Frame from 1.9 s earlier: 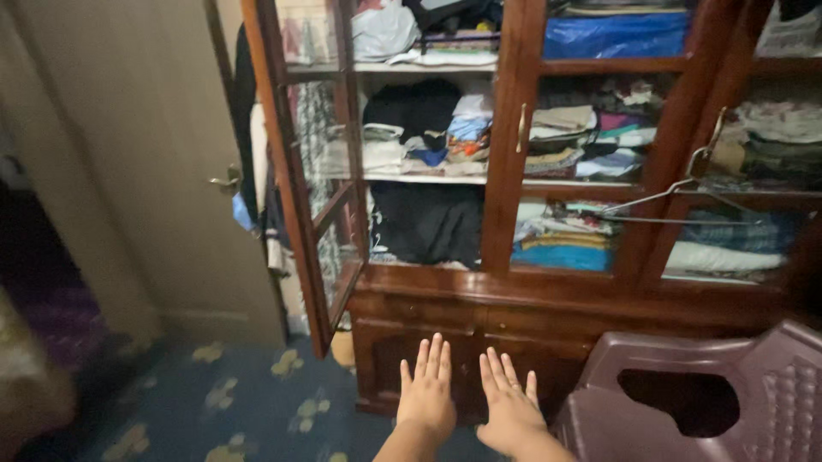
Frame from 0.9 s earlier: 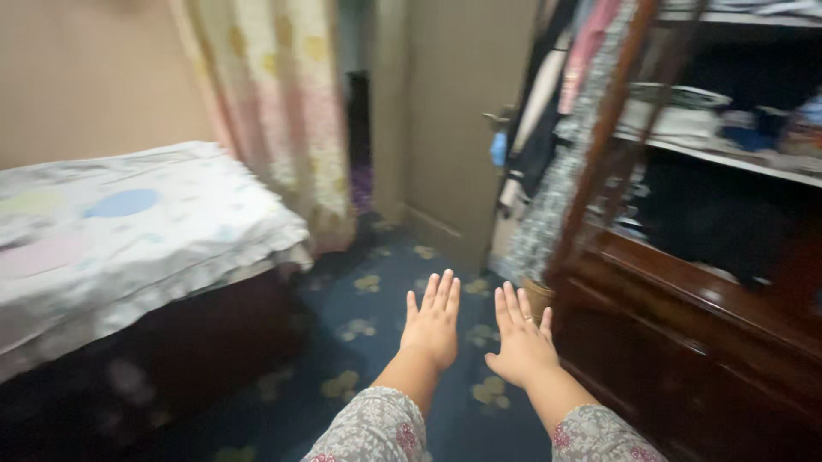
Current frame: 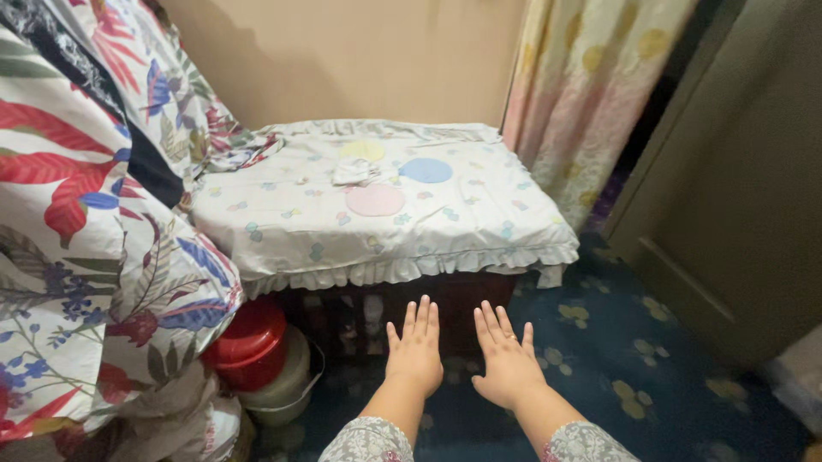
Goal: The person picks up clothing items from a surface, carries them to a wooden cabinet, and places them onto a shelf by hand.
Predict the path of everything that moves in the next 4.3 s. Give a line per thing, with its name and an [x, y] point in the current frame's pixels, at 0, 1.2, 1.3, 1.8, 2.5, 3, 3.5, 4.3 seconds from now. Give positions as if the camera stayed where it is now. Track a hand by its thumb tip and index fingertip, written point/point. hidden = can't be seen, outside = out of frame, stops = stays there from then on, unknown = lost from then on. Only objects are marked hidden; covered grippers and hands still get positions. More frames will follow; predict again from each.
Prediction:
folded white cloth: [358, 172] [358, 172] [358, 172] [358, 172] [381, 184] [390, 195] [422, 189] [573, 246]
left hand: [427, 358]/[430, 304] [395, 236]/[399, 205] [391, 220]/[397, 192] [373, 203]/[377, 182] [392, 218]/[392, 218] [393, 212]/[378, 205] [419, 192]/[433, 189] [573, 247]/[572, 261]
right hand: [477, 382]/[479, 311] [431, 247]/[428, 207] [426, 236]/[424, 198] [398, 207]/[407, 181] [399, 210]/[404, 181] [397, 225]/[404, 196] [428, 190]/[438, 193] [596, 252]/[592, 255]

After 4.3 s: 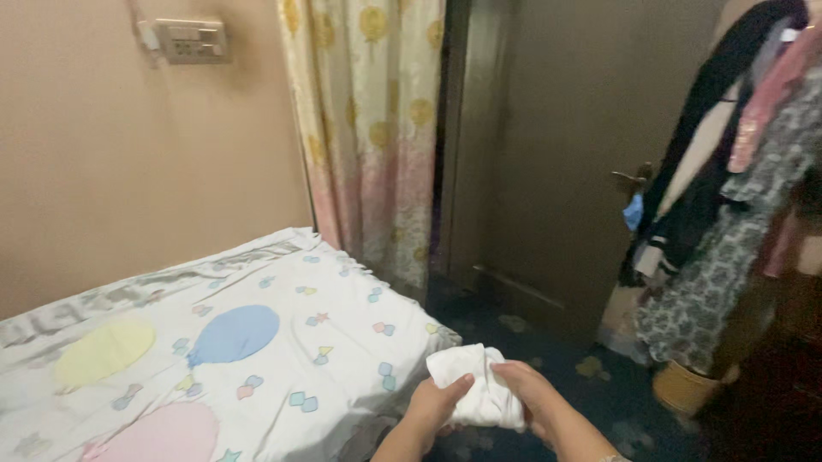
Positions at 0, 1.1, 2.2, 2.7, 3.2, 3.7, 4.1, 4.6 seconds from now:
folded white cloth: [478, 388] outside outside outside outside outside outside outside
left hand: [470, 377]/[471, 389] outside outside outside outside outside outside outside
right hand: [494, 370]/[485, 367] outside outside outside outside outside outside outside

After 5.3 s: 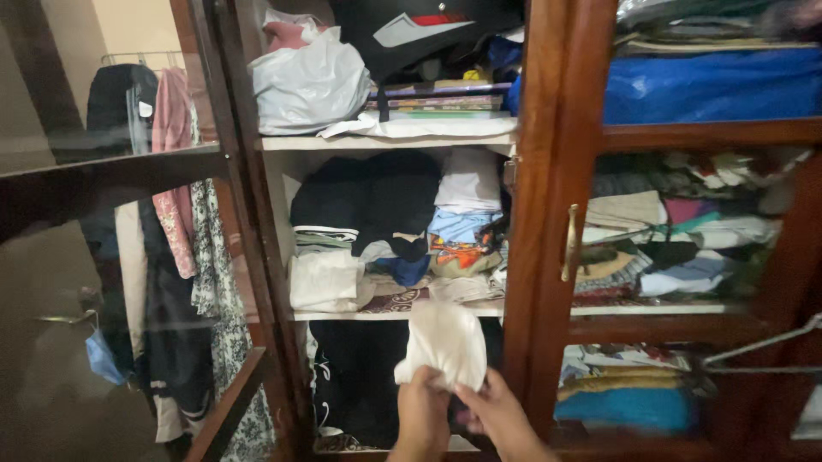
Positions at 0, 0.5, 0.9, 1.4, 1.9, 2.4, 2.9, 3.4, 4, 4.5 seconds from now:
folded white cloth: [443, 346] [424, 281] [426, 282] [430, 284] [429, 286] [428, 290] [415, 299] [411, 274] stops
left hand: [433, 373]/[435, 352] [413, 306]/[380, 284] [439, 282]/[428, 260] [437, 283]/[430, 261] [437, 284]/[428, 264] [438, 286]/[422, 263] [424, 321]/[408, 284] [440, 400]/[434, 366] outside/[491, 461] outside
right hand: [458, 390]/[469, 379] [460, 308]/[476, 273] [443, 287]/[438, 266] [443, 286]/[440, 267] [444, 291]/[440, 270] [441, 292]/[439, 275] [436, 317]/[441, 292] [429, 434]/[431, 398] outside outside

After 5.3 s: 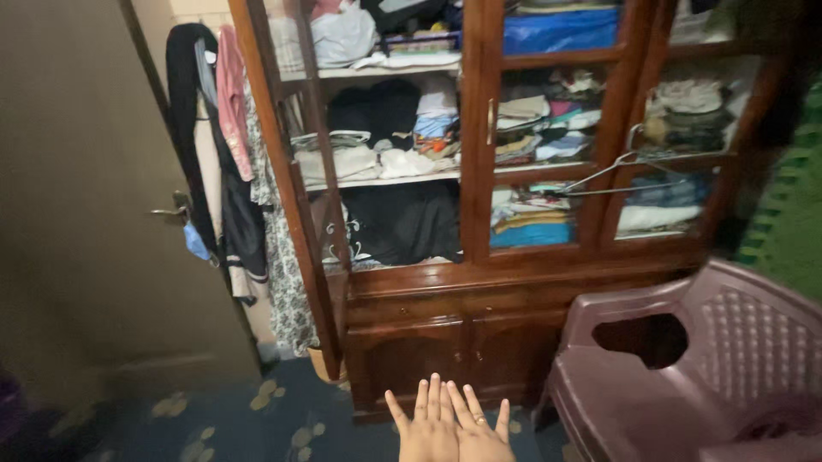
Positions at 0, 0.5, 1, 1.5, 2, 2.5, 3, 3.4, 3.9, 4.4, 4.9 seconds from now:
left hand: [452, 419]/[443, 383] outside/[457, 416] outside outside outside outside outside outside outside outside unknown
right hand: [443, 439]/[445, 399] outside/[450, 437] outside outside outside outside outside outside outside unknown

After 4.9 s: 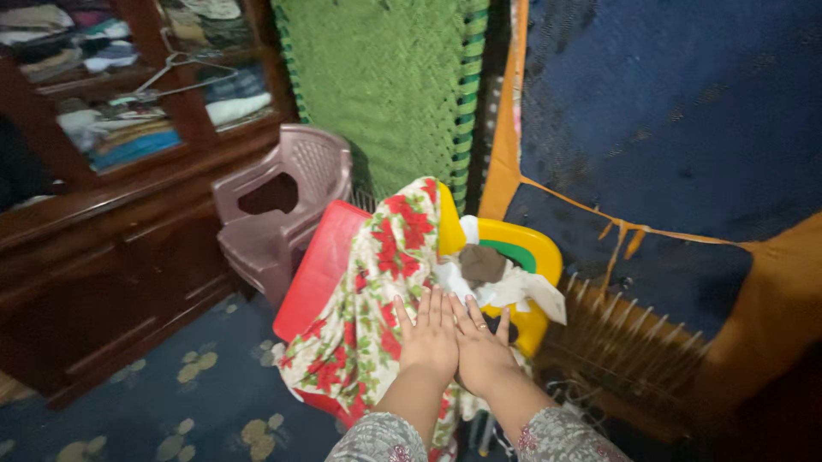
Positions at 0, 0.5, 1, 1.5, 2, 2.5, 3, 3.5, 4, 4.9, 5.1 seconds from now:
small black cloth: [506, 330] [506, 330] [506, 330] [506, 330] [506, 330] [506, 330] [506, 330] [506, 330] [489, 292] stops
left hand: [445, 329]/[443, 293] [500, 324]/[499, 293] [505, 300]/[506, 275] [479, 282]/[478, 261] [468, 265]/[461, 246] [467, 245]/[460, 226] [455, 231]/[452, 213] [473, 302]/[474, 287] [477, 303]/[476, 300] [452, 305]/[446, 302] [449, 282]/[446, 276]
right hand: [456, 359]/[445, 314] [498, 346]/[494, 307] [511, 322]/[504, 287] [485, 302]/[480, 267] [467, 282]/[460, 252] [476, 267]/[462, 235] [466, 251]/[455, 220] [502, 289]/[483, 259] [503, 308]/[487, 269] [504, 300]/[495, 289] [501, 300]/[494, 278]

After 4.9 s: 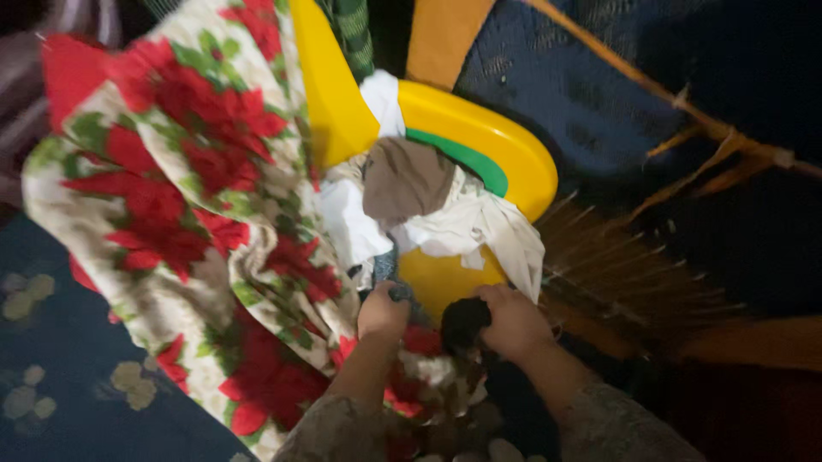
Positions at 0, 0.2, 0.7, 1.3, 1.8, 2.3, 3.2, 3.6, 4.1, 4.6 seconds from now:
blue patterned garment: [392, 280] [410, 307] [309, 272] outside hidden hidden hidden hidden hidden hidden
small black cloth: [465, 325] [469, 333] [396, 322] outside hidden hidden hidden hidden hidden hidden
left hand: [403, 300]/[394, 289] [394, 286]/[392, 268] [293, 218]/[283, 182] unknown
right hand: [486, 326]/[473, 301] [480, 337]/[474, 290] [390, 362]/[356, 240] [70, 373]/[44, 321] unknown

